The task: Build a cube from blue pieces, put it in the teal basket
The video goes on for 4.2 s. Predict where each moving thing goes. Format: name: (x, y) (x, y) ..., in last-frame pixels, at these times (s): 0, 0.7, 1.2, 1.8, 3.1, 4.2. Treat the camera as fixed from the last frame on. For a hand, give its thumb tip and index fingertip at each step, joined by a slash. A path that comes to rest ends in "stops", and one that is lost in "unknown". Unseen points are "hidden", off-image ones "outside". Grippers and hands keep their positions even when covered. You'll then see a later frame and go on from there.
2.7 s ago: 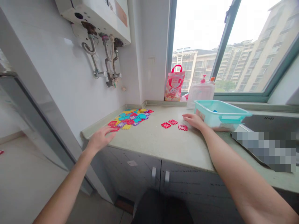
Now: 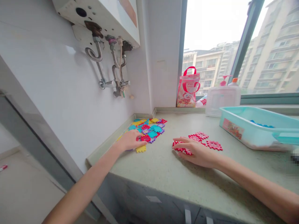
red puzzle piece: (180, 147) (184, 142) (184, 142) hidden hidden hidden
red puzzle piece: (145, 138) (145, 141) (139, 142) (171, 151) hidden hidden
purple puzzle piece: hidden hidden hidden (150, 140) (150, 140) (166, 145)
left hand: (147, 143)/(144, 138) (143, 166)/(144, 148) (138, 155)/(137, 151) (144, 148)/(141, 143) (150, 130)/(146, 126) (168, 151)/(168, 140)
right hand: (179, 153)/(173, 152) (158, 151)/(146, 144) (138, 142)/(139, 144) (173, 158)/(170, 155) (179, 148)/(178, 150) (176, 148)/(172, 146)

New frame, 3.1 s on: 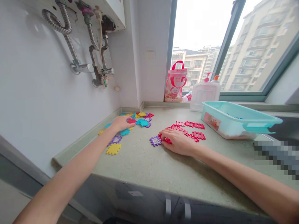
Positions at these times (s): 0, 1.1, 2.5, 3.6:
red puzzle piece: (131, 121) hidden (150, 137) (152, 140)
purple puzzle piece: (155, 141) (150, 139) (135, 141) (135, 141)
left hand: (136, 125)/(132, 120) (152, 145)/(153, 133) (143, 134)/(146, 130) (123, 122)/(122, 120)
right hand: (163, 142)/(162, 143) (161, 141)/(156, 139) (156, 151)/(153, 147) (162, 148)/(162, 148)

